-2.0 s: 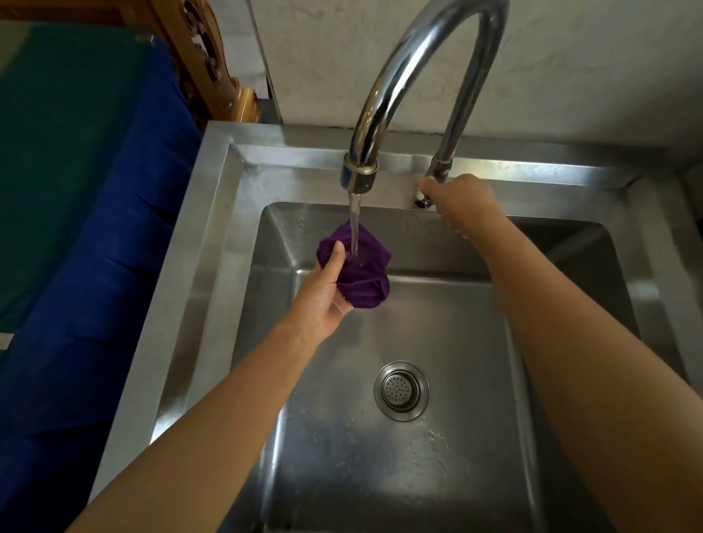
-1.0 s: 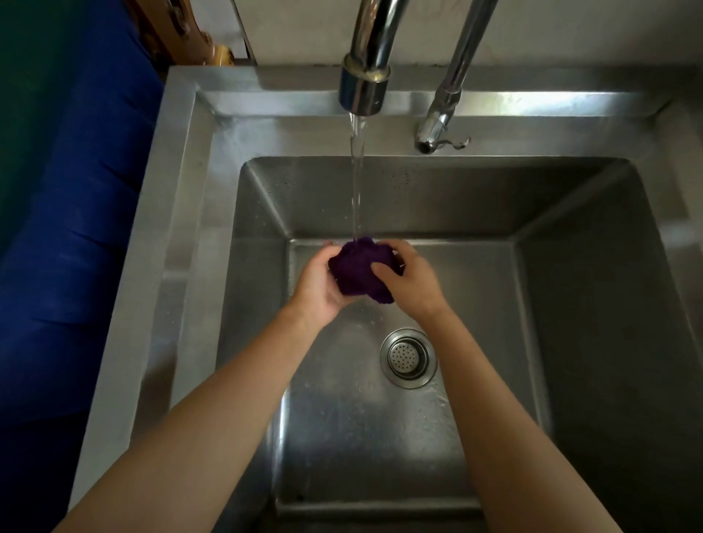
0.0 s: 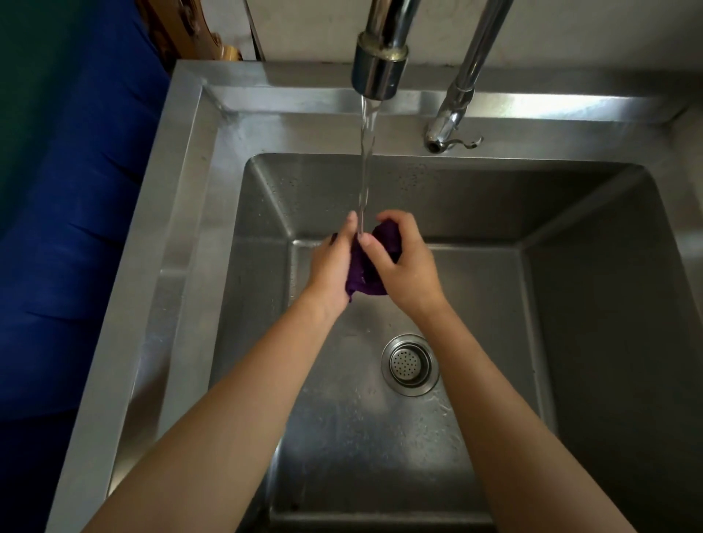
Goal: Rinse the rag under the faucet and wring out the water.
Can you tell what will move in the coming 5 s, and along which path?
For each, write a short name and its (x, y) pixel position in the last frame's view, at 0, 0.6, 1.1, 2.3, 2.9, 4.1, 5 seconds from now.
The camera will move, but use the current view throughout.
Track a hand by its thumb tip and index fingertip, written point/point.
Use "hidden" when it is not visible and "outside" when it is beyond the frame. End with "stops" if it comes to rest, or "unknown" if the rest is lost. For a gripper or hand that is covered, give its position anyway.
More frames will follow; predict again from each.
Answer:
purple rag: (368, 264) (349, 250) (368, 268) (369, 276) (359, 287) (363, 290) (351, 286)
left hand: (357, 214)/(369, 238) (327, 206)/(352, 226) (355, 205)/(368, 240) (345, 256)/(366, 270) (348, 259)/(362, 273) (355, 252)/(364, 272) (350, 247)/(359, 269)
right hand: (364, 234)/(377, 218) (361, 225)/(362, 204) (368, 220)/(373, 236) (389, 263)/(382, 257) (376, 244)/(368, 269) (377, 255)/(369, 283) (363, 252)/(355, 282)

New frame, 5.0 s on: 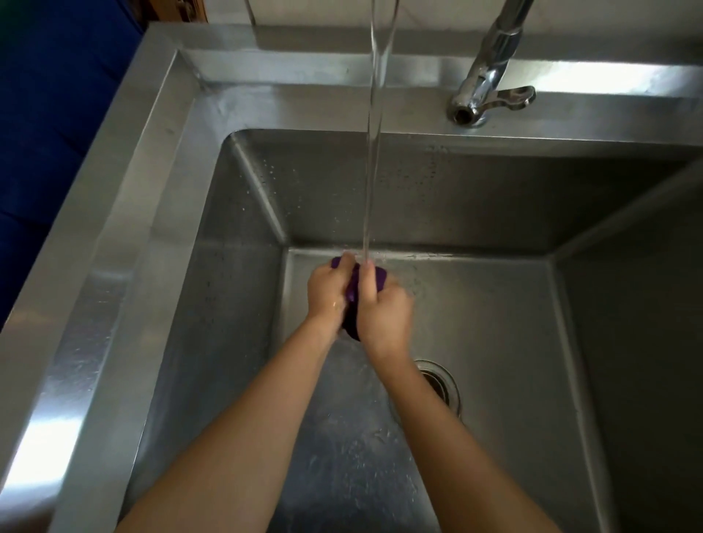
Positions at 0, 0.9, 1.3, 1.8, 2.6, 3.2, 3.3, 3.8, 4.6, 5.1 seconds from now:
purple rag: (353, 299) (369, 282) (368, 297) (353, 292) (368, 292) (354, 292) (367, 294) (378, 288) (361, 289) (368, 282)
left hand: (352, 252)/(363, 278) (333, 252)/(346, 261) (361, 262)/(374, 270) (343, 232)/(364, 262) (353, 240)/(369, 266) (348, 234)/(357, 269) (356, 243)/(367, 278) (369, 244)/(376, 268) (364, 241)/(378, 262) (371, 247)/(373, 266)
right hand: (369, 257)/(358, 294) (400, 240)/(391, 260) (385, 267)/(386, 256) (360, 256)/(357, 261) (389, 246)/(377, 270) (377, 257)/(358, 276) (391, 251)/(372, 275) (401, 235)/(386, 255) (371, 291)/(350, 270) (539, 135)/(466, 180)

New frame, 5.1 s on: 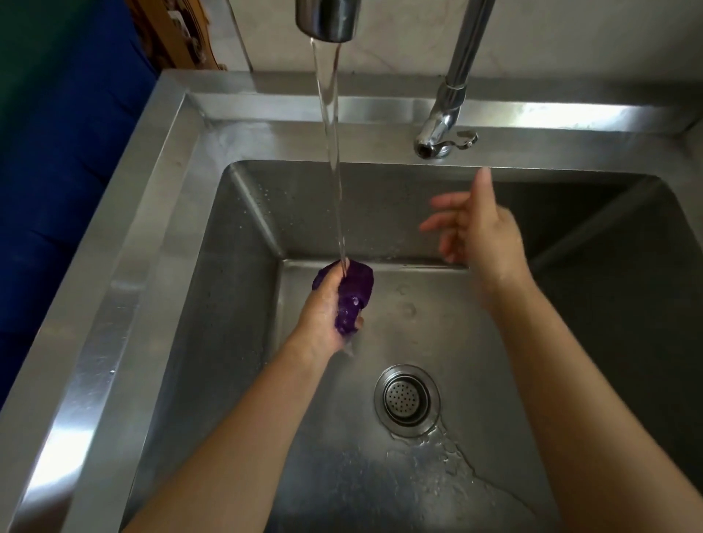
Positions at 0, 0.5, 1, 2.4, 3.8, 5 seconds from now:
purple rag: (351, 292) (354, 295) (356, 301) (367, 315) (367, 292) (377, 305)
chrome faucet lever: (465, 141) (455, 145) (456, 156) (465, 157) stops
left hand: (353, 261)/(356, 278) (343, 257)/(362, 270) (343, 261)/(360, 276) (351, 266)/(368, 290) (342, 260)/(362, 293) (343, 281)/(340, 290)
right hand: (483, 170)/(429, 205) (475, 130)/(434, 159) (478, 153)/(432, 171) (373, 283)/(376, 302) (382, 277)/(381, 294) (414, 308)/(419, 297)

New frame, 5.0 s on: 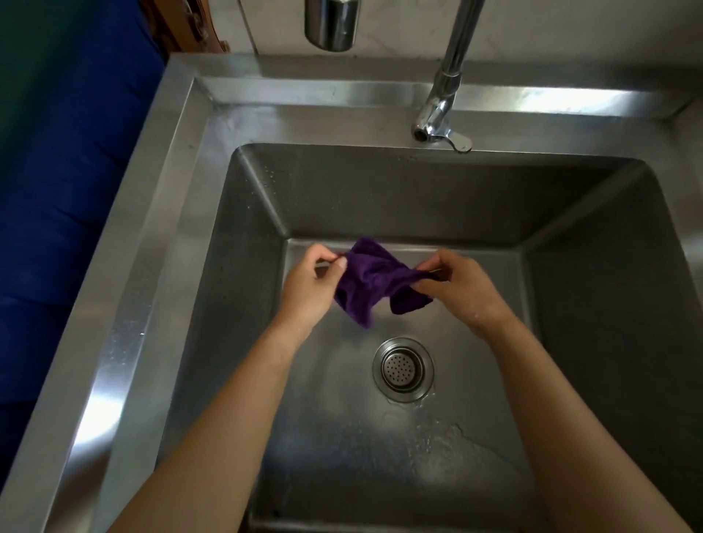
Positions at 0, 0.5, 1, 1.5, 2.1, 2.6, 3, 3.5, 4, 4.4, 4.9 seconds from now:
purple rag: (376, 280) (399, 270) (384, 279) (375, 293) (377, 282) (382, 281) (374, 288) (371, 277) (386, 276) (413, 283) (452, 289)
left hand: (344, 257)/(342, 266) (354, 233)/(380, 255) (371, 246)/(392, 264) (353, 259)/(375, 279) (340, 238)/(381, 274) (366, 240)/(379, 278) (362, 260)/(371, 275) (342, 230)/(361, 275) (374, 220)/(371, 267) (405, 218)/(394, 263) (444, 227)/(429, 262)
right hand: (409, 282)/(414, 273) (434, 241)/(433, 230) (372, 291)/(370, 223) (378, 250)/(396, 271) (385, 246)/(391, 272) (393, 250)/(381, 273) (360, 291)/(353, 248) (384, 240)/(378, 272) (396, 235)/(399, 275) (419, 247)/(415, 280) (478, 252)/(460, 294)

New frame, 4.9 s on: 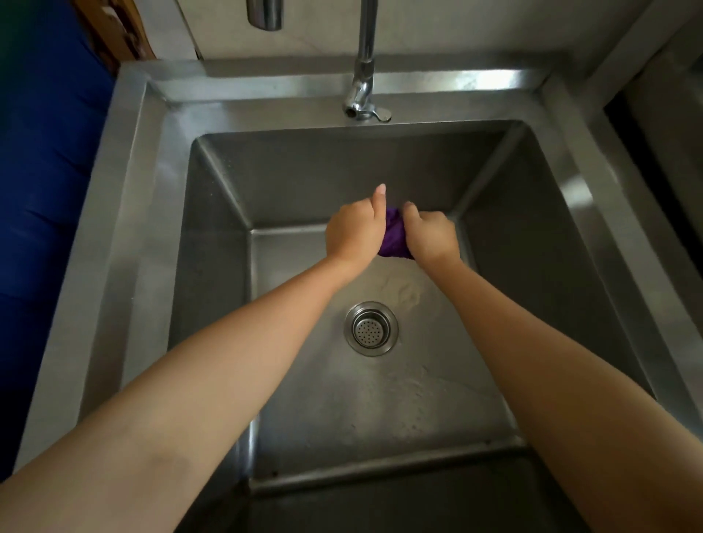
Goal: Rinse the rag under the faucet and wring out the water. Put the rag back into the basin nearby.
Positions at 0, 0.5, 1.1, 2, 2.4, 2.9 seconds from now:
purple rag: (394, 233) (521, 177) hidden hidden hidden outside
left hand: (379, 181)/(374, 217) (556, 146)/(507, 182) unknown
right hand: (410, 200)/(401, 236) (556, 113)/(547, 122) unknown

